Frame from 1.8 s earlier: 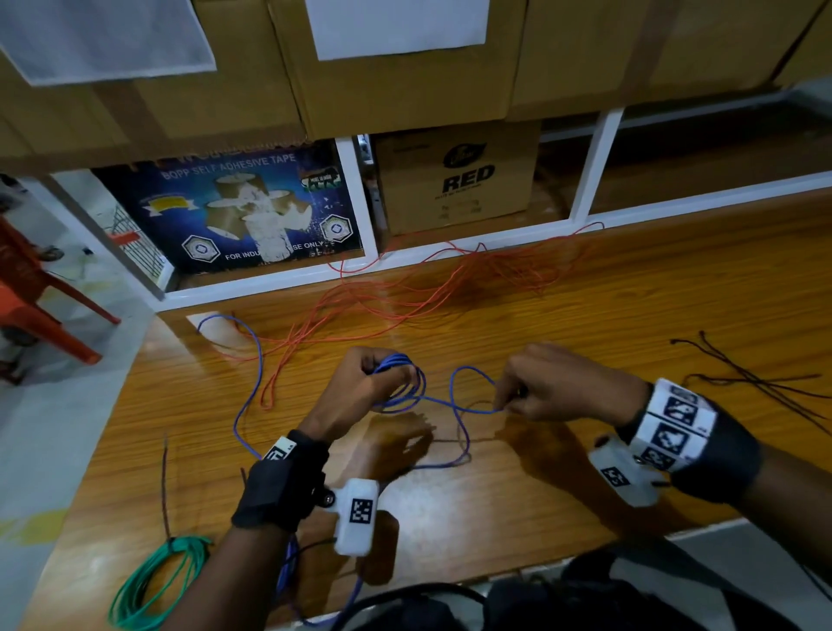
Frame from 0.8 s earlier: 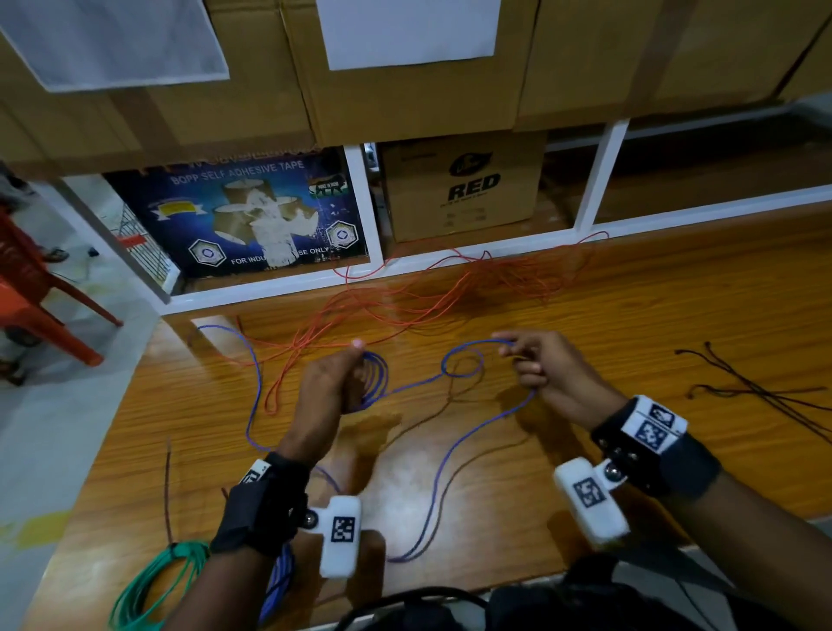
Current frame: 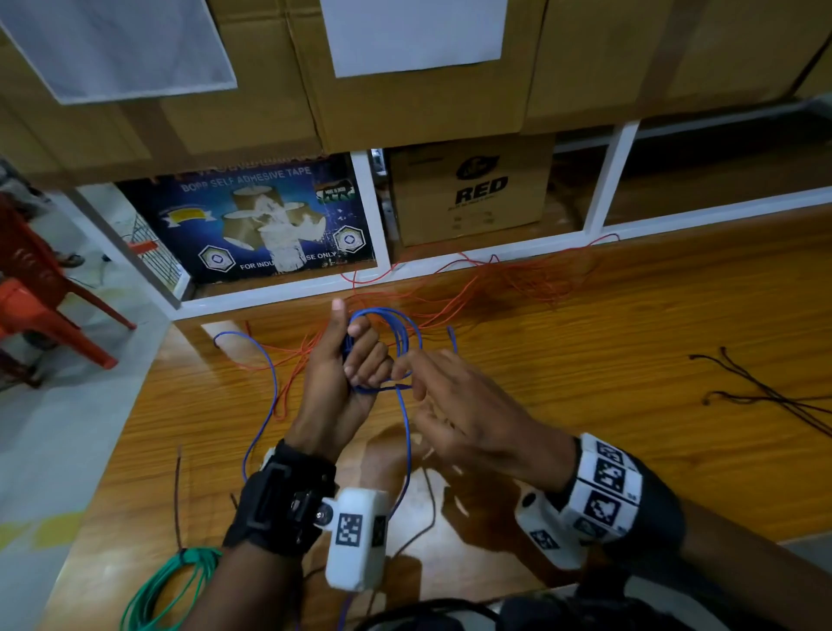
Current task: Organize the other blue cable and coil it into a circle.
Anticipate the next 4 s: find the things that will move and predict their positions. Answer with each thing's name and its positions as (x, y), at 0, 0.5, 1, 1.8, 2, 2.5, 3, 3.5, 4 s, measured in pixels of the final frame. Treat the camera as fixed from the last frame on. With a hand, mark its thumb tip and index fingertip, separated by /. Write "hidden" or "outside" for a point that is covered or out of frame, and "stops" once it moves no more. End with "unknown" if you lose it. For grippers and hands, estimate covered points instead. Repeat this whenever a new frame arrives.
blue cable: (400, 338) (401, 335) (398, 344) (372, 346) (352, 349) (384, 364) (446, 421) (385, 410) (302, 393)
left hand: (337, 300)/(359, 335) (343, 305)/(362, 331) (337, 314)/(351, 336) (315, 319)/(320, 340) (294, 328)/(300, 346) (346, 338)/(367, 359) (420, 379)/(416, 421) (352, 377)/(336, 410) (248, 376)/(236, 412)
right hand: (415, 413)/(400, 390) (385, 418)/(371, 383) (395, 453)/(393, 451) (463, 356)/(454, 367) (485, 355)/(466, 351) (434, 431)/(440, 431) (441, 380)/(496, 376) (490, 393)/(485, 384) (596, 364)/(579, 368)

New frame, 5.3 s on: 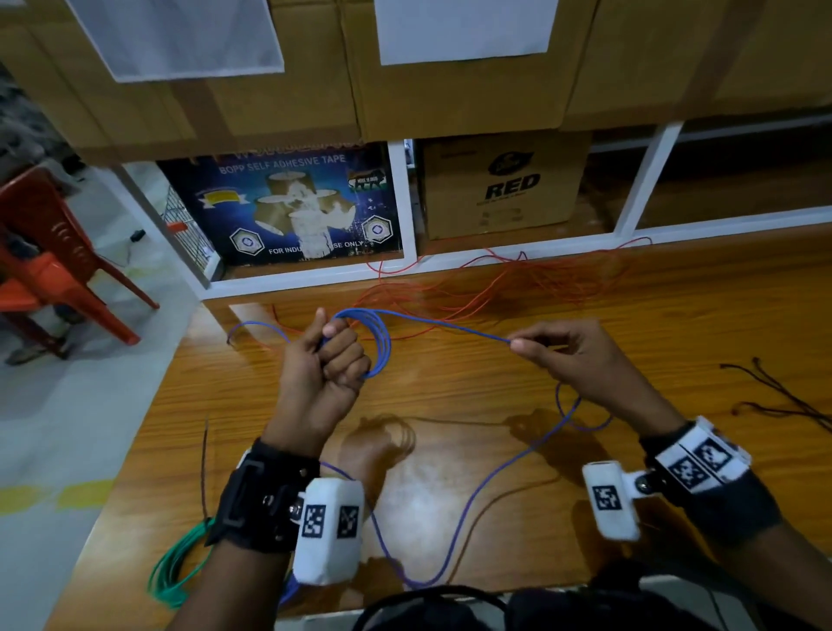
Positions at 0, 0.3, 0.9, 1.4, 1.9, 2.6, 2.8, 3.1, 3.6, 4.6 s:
blue cable: (383, 341) (387, 341) (446, 347) (475, 393) (427, 416) (471, 442) (446, 430) (398, 415) (381, 379) (375, 353)
left hand: (333, 310)/(337, 330) (334, 313)/(345, 332) (416, 331)/(433, 369) (444, 350)/(447, 387) (430, 379)/(397, 422) (490, 446)/(457, 464) (461, 438)/(429, 451) (409, 414)/(382, 435) (404, 370)/(374, 399) (397, 346)/(373, 370)
right hand: (520, 343)/(511, 342) (496, 388)/(496, 398) (436, 384)/(436, 396) (458, 352)/(483, 355) (497, 392)/(492, 374) (477, 369)/(474, 369) (515, 337)/(510, 337) (594, 320)/(590, 334) (537, 384)/(522, 360) (514, 359)/(520, 387)

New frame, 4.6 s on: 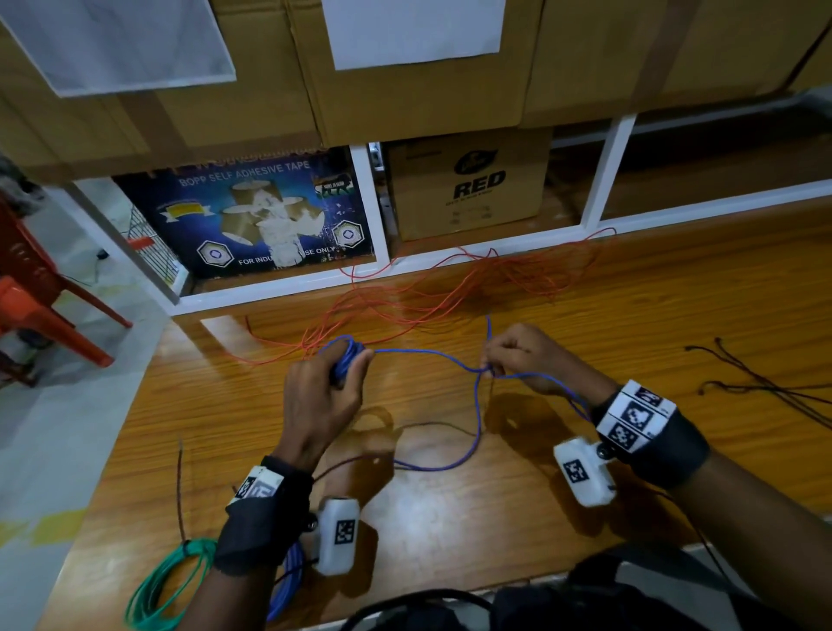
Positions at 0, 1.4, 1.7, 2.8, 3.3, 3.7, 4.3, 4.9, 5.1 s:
blue cable: (347, 359) (419, 372) (430, 381) (387, 345) (412, 343) (443, 376) (391, 361) (353, 350) (358, 344)
left hand: (368, 351)/(346, 377) (386, 327)/(385, 374) (390, 345)/(392, 369) (343, 322)/(363, 341) (385, 333)/(409, 374) (408, 343)/(420, 379) (354, 325)/(354, 353) (307, 320)/(313, 338) (312, 315)/(317, 334)
right hand: (486, 356)/(493, 383) (428, 313)/(470, 347) (468, 293)/(482, 320) (424, 422)/(438, 431) (417, 374)/(405, 387) (431, 332)/(442, 330) (470, 353)/(449, 364) (456, 377)/(450, 372) (416, 435)/(411, 450)

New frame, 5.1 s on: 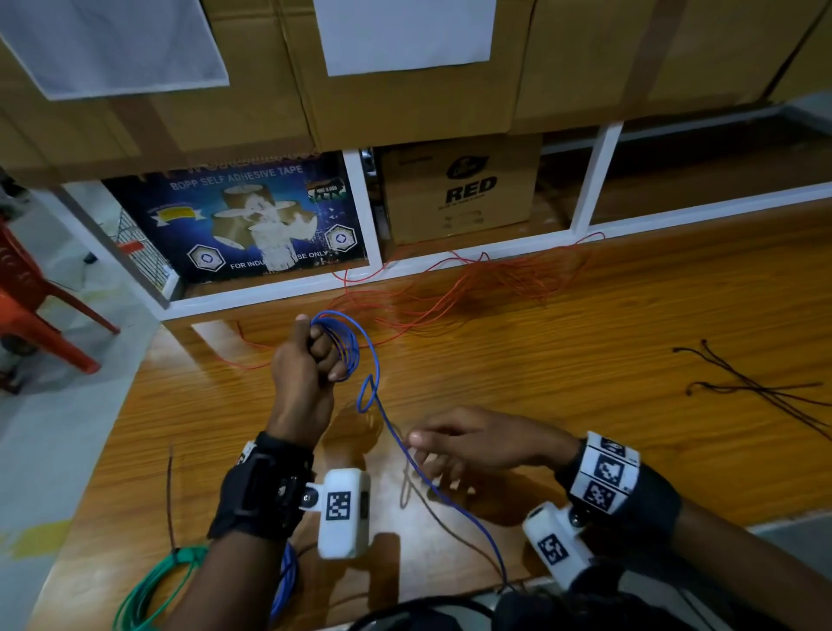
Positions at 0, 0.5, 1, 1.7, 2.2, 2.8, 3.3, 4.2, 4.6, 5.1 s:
blue cable: (351, 347) (335, 344) (369, 337) (296, 380) (332, 342) (392, 342) (351, 328) (386, 364) (434, 381) (453, 408)
left hand: (305, 319)/(311, 337) (285, 314)/(294, 334) (355, 304)/(349, 343) (274, 347)/(278, 381) (322, 303)/(306, 340) (353, 293)/(357, 330) (298, 304)/(304, 318) (383, 328)/(411, 353) (406, 347)/(416, 371) (407, 362)/(415, 380)
right hand: (409, 437)/(405, 453) (435, 308)/(418, 309) (422, 296)/(402, 304) (535, 323)/(520, 335) (489, 298)/(479, 299) (411, 315)/(416, 320) (472, 326)/(464, 318) (394, 363)/(398, 380) (420, 335)/(416, 325) (414, 348)/(419, 378)

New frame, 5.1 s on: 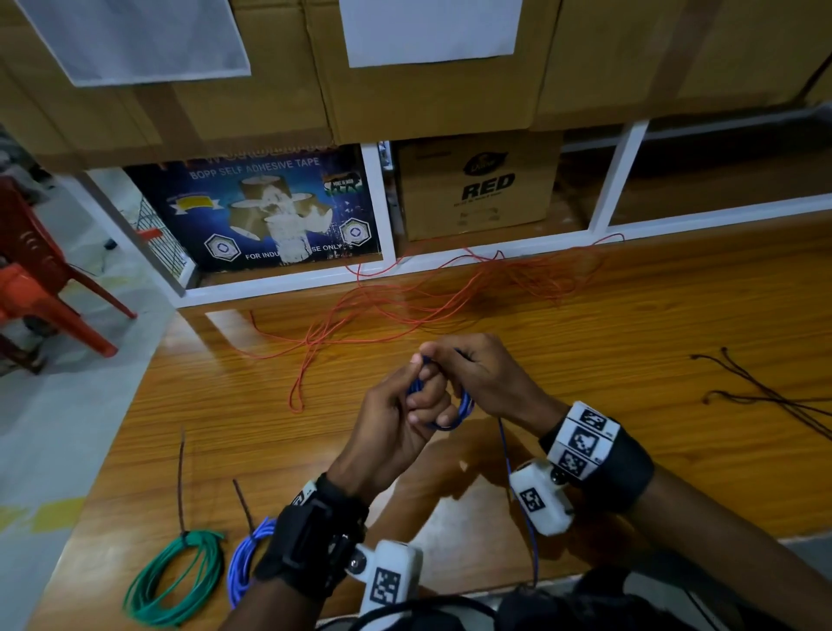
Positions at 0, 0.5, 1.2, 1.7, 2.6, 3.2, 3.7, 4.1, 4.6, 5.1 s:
blue cable: (463, 406) (398, 367) (351, 332) (399, 382) (379, 353) (354, 336) (408, 350) (429, 378) (435, 398) (443, 400)
left hand: (419, 358)/(426, 377) (349, 338)/(350, 357) (307, 313)/(317, 332) (395, 343)/(417, 382) (331, 324)/(331, 346) (306, 313)/(319, 333) (384, 331)/(394, 368) (413, 348)/(423, 393) (409, 360)/(398, 396) (406, 358)/(408, 392)
right hand: (426, 344)/(429, 375) (467, 362)/(465, 368) (442, 400)/(431, 398) (414, 354)/(400, 343) (460, 354)/(449, 366) (453, 374)/(445, 375) (412, 408)/(394, 407) (412, 381)/(444, 372) (439, 394)/(436, 370) (437, 396)/(443, 400)

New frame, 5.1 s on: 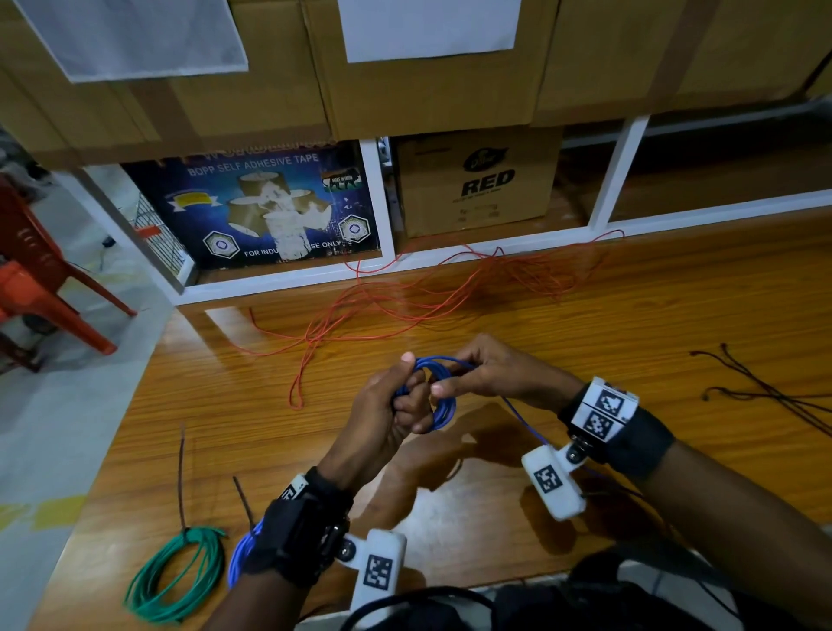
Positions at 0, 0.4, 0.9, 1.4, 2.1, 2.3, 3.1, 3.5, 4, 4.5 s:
blue cable: (443, 397) (372, 364) (372, 369) (436, 395) (432, 412) (421, 411) (372, 398) (408, 402) (428, 423) (453, 433)
left hand: (406, 355)/(408, 389) (321, 340)/(323, 361) (325, 343)/(336, 366) (401, 355)/(444, 380) (401, 376)/(397, 409) (385, 377)/(383, 405) (327, 371)/(333, 393) (366, 363)/(387, 393) (388, 364)/(447, 385) (421, 386)/(433, 424)
right hand: (437, 393)/(443, 397) (469, 368)/(455, 371) (440, 394)/(436, 403) (410, 390)/(415, 378) (462, 363)/(459, 372) (473, 357)/(467, 366) (476, 407)/(458, 402) (438, 487)/(423, 482) (421, 399)/(414, 385) (444, 392)/(434, 378)

